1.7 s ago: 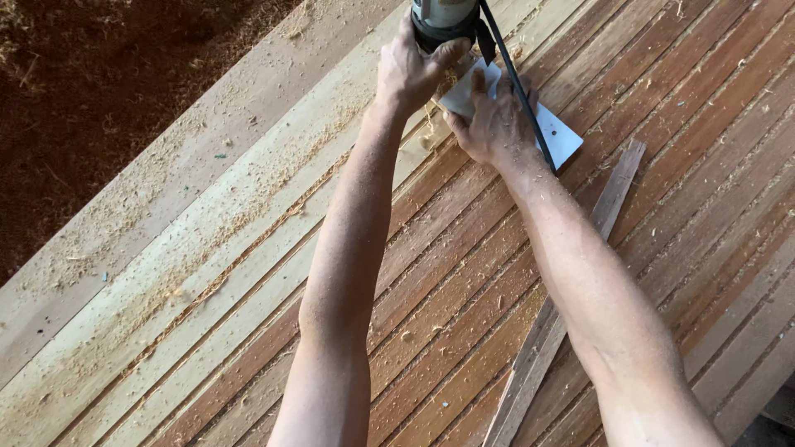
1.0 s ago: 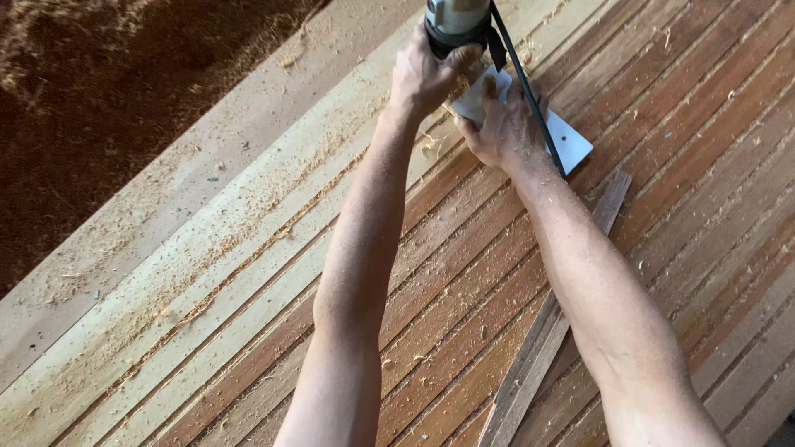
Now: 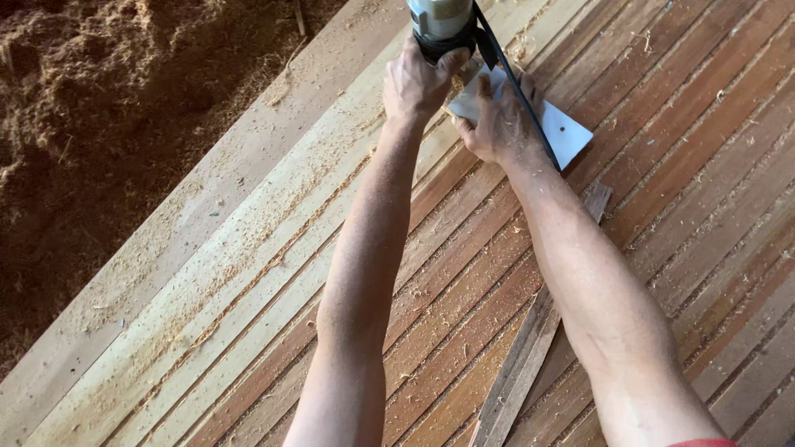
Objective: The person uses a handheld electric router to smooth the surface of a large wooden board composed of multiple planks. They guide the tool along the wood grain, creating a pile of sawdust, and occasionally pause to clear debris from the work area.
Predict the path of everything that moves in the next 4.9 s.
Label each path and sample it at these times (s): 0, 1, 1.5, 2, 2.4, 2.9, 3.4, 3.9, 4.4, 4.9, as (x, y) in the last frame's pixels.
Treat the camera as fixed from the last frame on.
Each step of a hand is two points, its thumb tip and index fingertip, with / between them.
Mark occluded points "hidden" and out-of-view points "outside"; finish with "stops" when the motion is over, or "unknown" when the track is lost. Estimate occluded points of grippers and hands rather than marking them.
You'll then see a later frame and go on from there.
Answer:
handheld electric router with white base plate: (447, 35) (476, 19) (490, 4) outside outside outside outside outside outside outside
left hand: (469, 52)/(428, 41) (495, 24)/(448, 14) (502, 14)/(456, 8) (517, 1)/outside (518, 2)/outside outside outside outside outside outside
right hand: (456, 120)/(470, 88) (479, 96)/(499, 55) (487, 91)/(495, 67) (497, 84)/(517, 43) (501, 77)/(531, 26) (507, 70)/(525, 24) (518, 57)/(540, 6) (547, 29)/outside outside outside

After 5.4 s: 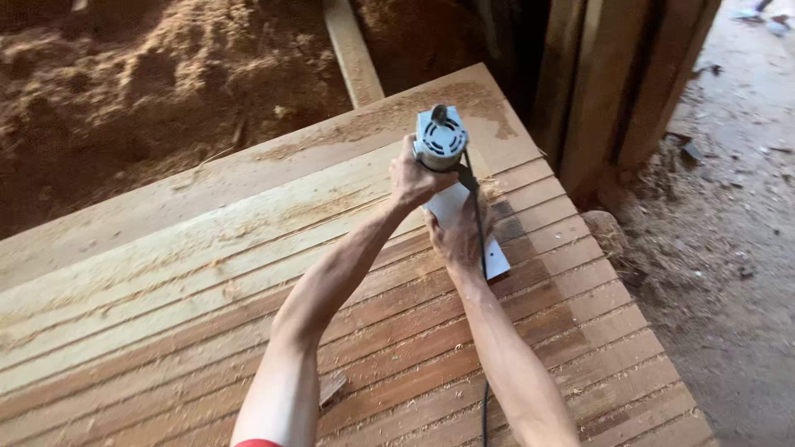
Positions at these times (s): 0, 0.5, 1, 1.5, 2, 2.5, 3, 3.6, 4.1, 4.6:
handheld electric router with white base plate: (442, 159) (415, 260) (325, 434) outside outside outside outside outside outside (241, 434)
left hand: (454, 174)/(422, 139) (427, 285)/(382, 240) (320, 419)/(304, 361) outside outside outside outside outside outside/(211, 441) outside/(250, 404)
right hand: (424, 211)/(462, 180) (451, 267)/(408, 239) outside/(331, 402) outside outside outside outside/(375, 421) outside outside outside/(260, 422)

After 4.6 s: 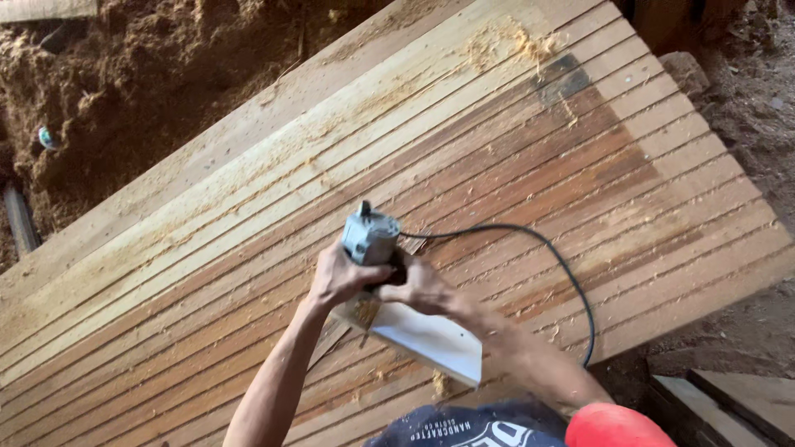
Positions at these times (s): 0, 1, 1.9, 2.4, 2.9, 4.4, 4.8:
handheld electric router with white base plate: (371, 255) (379, 236) (414, 279) (420, 339) (435, 264) (321, 351) (353, 336)
clump of wood shavings: (535, 46) (469, 153) (594, 223) (687, 275) (687, 275) hidden hidden
left hand: (386, 273)/(372, 238) (398, 248)/(370, 227) (426, 312)/(399, 262) (357, 309)/(365, 267) (326, 166)/(320, 152) (370, 337)/(376, 323) (362, 356)/(348, 291)
right hand: (383, 294)/(381, 252) (471, 156)/(469, 161) (453, 337)/(470, 290) (393, 349)/(418, 327) (424, 281)/(437, 253) (342, 365)/(361, 336) (349, 347)/(362, 319)

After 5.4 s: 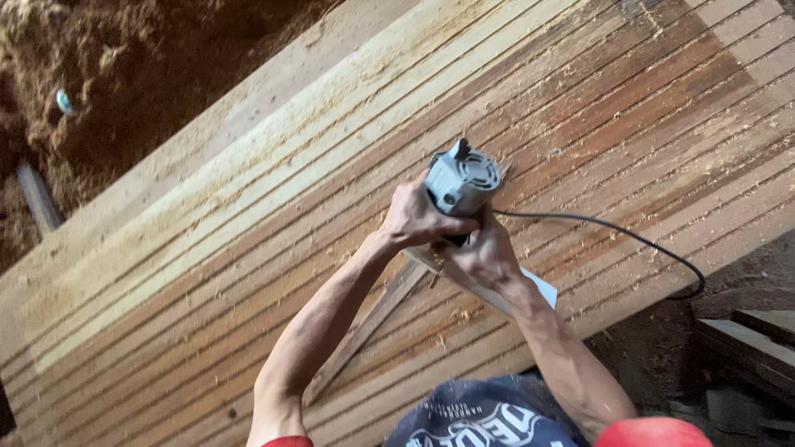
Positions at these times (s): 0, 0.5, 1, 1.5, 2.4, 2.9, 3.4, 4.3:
handheld electric router with white base plate: (457, 199) (428, 117) (388, 38) (396, 41) (405, 46) stops
left hand: (469, 227)/(447, 171) (427, 137)/(434, 83) (404, 58)/(393, 24) (407, 63)/(400, 33) stops
right hand: (443, 243)/(460, 198) (393, 203)/(418, 161) (415, 132)/(440, 78) (418, 130)/(440, 84) (419, 132)/(435, 86) (416, 133)/(434, 86) (418, 135)/(433, 84) (413, 123)/(439, 93)

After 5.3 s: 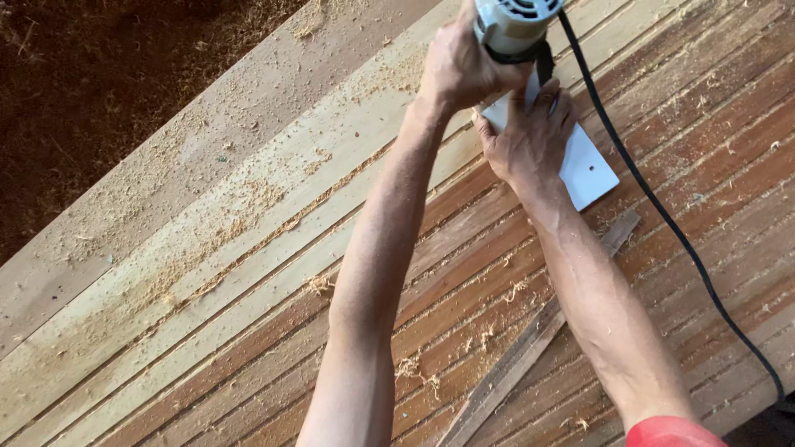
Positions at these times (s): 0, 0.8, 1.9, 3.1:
handheld electric router with white base plate: (515, 37) (562, 10) outside outside
left hand: (529, 63)/(502, 4) (573, 22)/outside outside outside
right hand: (478, 121)/(521, 75) (515, 81)/(548, 42) (551, 57)/(591, 22) (579, 36)/outside

